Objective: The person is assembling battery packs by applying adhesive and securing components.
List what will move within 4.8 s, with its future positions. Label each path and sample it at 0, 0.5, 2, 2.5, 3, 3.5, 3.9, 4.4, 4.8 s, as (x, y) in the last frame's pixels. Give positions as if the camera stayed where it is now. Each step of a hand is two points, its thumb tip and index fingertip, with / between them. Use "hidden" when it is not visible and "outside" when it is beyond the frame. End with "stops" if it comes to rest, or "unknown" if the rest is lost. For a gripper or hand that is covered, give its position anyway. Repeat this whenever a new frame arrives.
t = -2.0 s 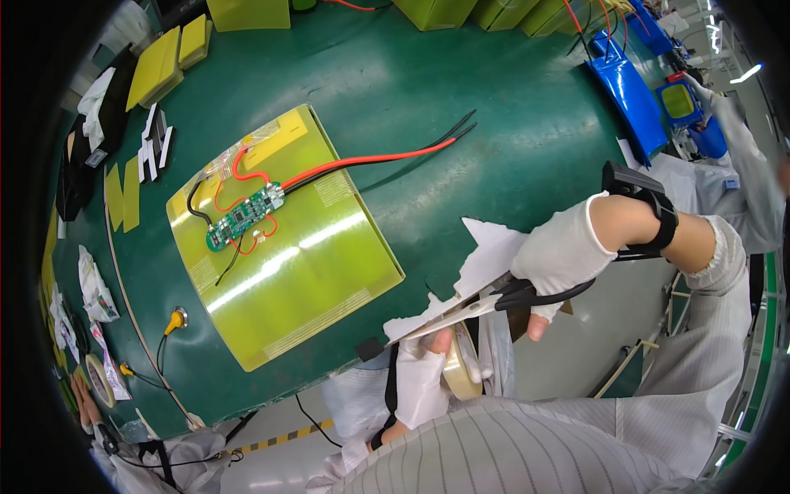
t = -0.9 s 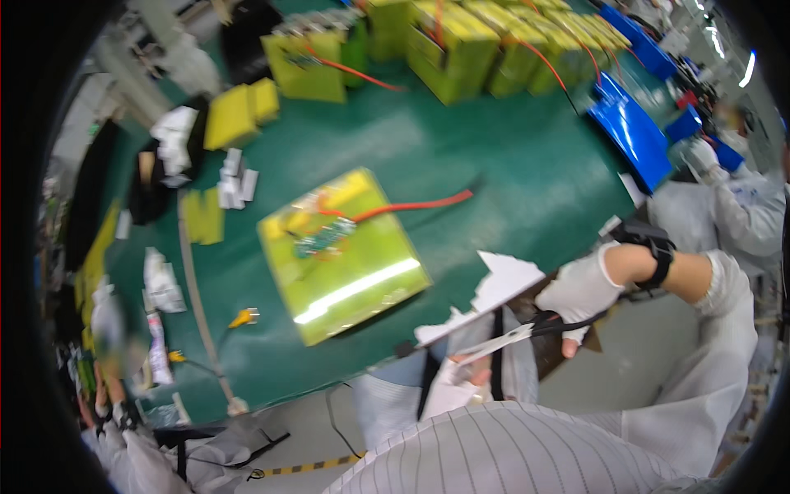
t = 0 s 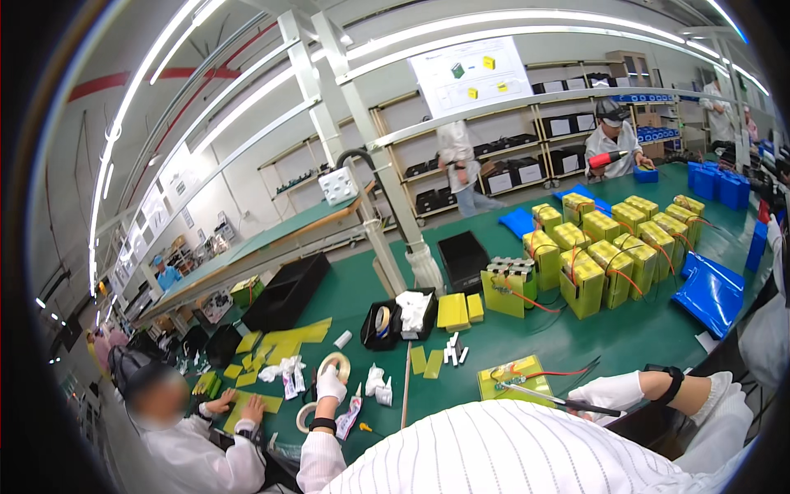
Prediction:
black-handled scissors: (563, 403) (519, 370) (353, 375) (344, 374) stops
left hand: (344, 381)/(335, 362) (389, 378)/(387, 365) (343, 397)/(340, 395) (379, 389)/(376, 387) (485, 413)/(484, 400) (500, 400)/(494, 402) (508, 400)/(502, 400) (504, 403)/(505, 393) (504, 394)/(506, 384)
right hand: (577, 427)/(574, 418) (517, 412)/(513, 411) (600, 369)/(594, 382) (585, 390)/(584, 391) (577, 392)/(577, 391) (527, 385)/(529, 383) (518, 393)/(521, 395) (523, 393)/(527, 393) (520, 388)/(525, 386)

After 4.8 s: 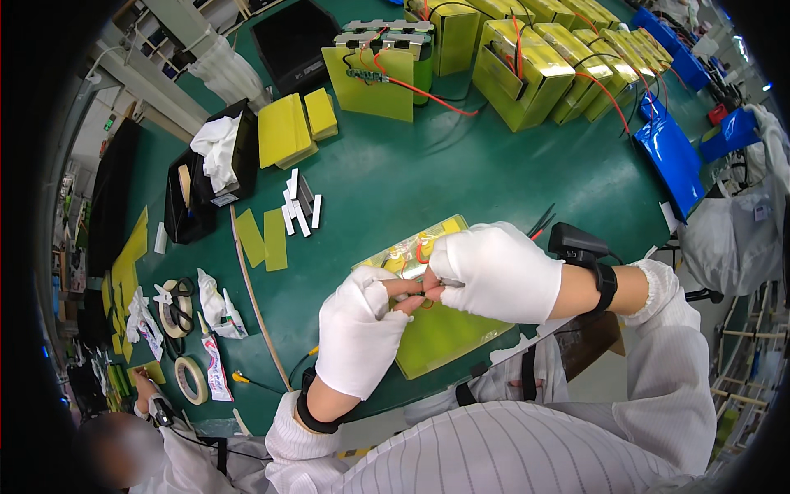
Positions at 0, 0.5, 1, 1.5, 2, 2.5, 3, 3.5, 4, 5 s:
left hand: (412, 303)/(412, 289) (420, 315)/(412, 302) (418, 323)/(415, 306) (422, 328)/(420, 314) (424, 330)/(419, 315) (421, 327)/(418, 310) (411, 324)/(416, 305) (408, 330)/(420, 308) (419, 326)/(423, 311) (421, 325)/(422, 312)
right hand: (439, 292)/(448, 286) (441, 302)/(444, 288) (443, 307)/(447, 297) (459, 267)/(458, 255) (456, 277)/(453, 266) (441, 315)/(457, 303) (445, 310)/(451, 304) (450, 284)/(445, 269) stops

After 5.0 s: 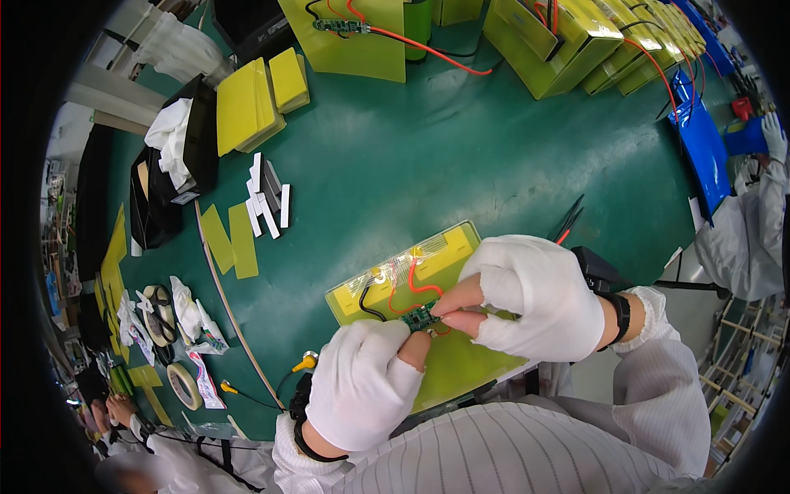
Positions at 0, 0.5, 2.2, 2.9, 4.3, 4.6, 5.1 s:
right hand: (455, 318)/(450, 308) (461, 336)/(453, 328) (443, 340)/(448, 330) (465, 344)/(456, 328) (453, 337)/(457, 330) (449, 336)/(471, 335) (451, 343)/(467, 330)

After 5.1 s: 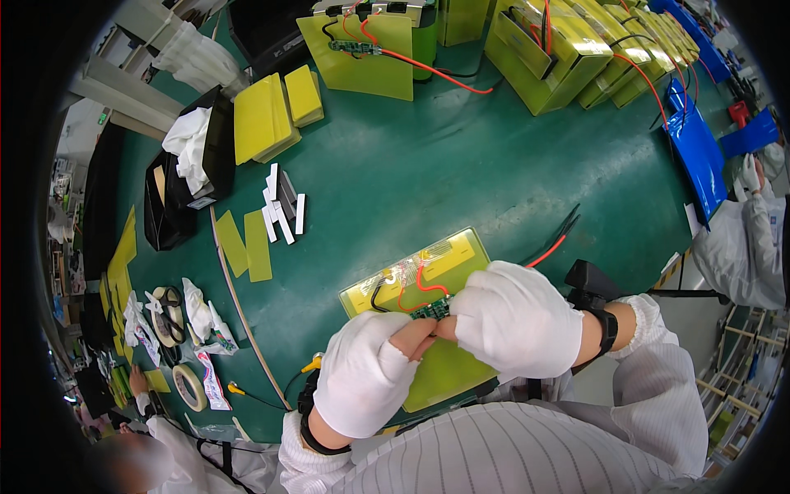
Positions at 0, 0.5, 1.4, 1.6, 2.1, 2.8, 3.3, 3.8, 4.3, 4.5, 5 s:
left hand: (420, 346)/(425, 327) (418, 351)/(425, 332) (415, 353)/(422, 336) (415, 353)/(422, 336) (411, 357)/(427, 336) (420, 356)/(428, 337) (412, 360)/(426, 343) (414, 353)/(423, 341) stops
right hand: (457, 341)/(471, 328) (464, 344)/(461, 331) (460, 337)/(455, 327) (462, 339)/(452, 328) (451, 331)/(437, 322) (461, 337)/(460, 327) (462, 339)/(457, 326) (455, 339)/(451, 329) (475, 338)/(460, 323) (472, 333)/(459, 320) (463, 329)/(460, 320)

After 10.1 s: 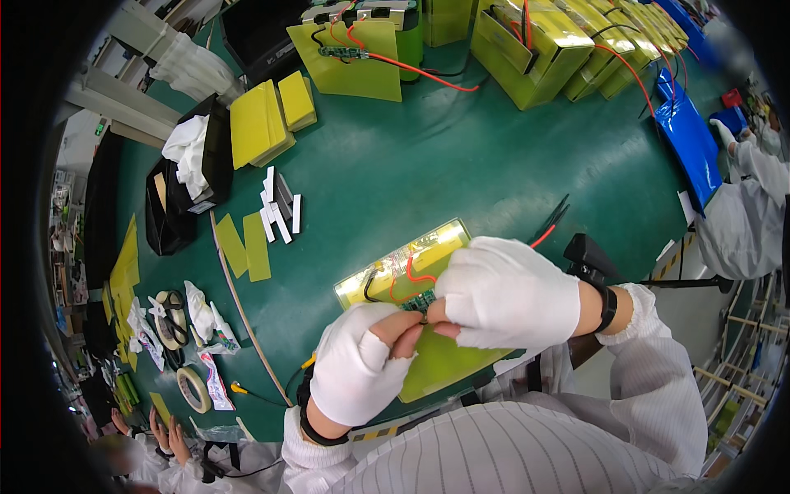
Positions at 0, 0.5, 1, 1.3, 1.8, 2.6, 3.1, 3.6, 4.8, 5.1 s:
strip of clear tape: hidden hidden hidden (516, 353) (508, 394) (465, 372) (447, 378) (435, 322) (424, 319) (426, 319)
left hand: (416, 336)/(415, 317) (360, 317)/(362, 308) (334, 386)/(334, 383) (364, 411)/(362, 411) (455, 406)/(450, 401) (431, 388)/(419, 387) (438, 374)/(427, 370) (399, 355)/(390, 340) (407, 331)/(406, 315) (420, 338)/(413, 316)
right hand: (454, 329)/(453, 316) (569, 327)/(576, 322) (529, 355)/(524, 351) (525, 352)/(521, 353) (519, 400)/(519, 392) (506, 373)/(506, 360) (467, 379)/(469, 371) (456, 319)/(459, 306) (448, 324)/(456, 311) (448, 325)/(460, 312)

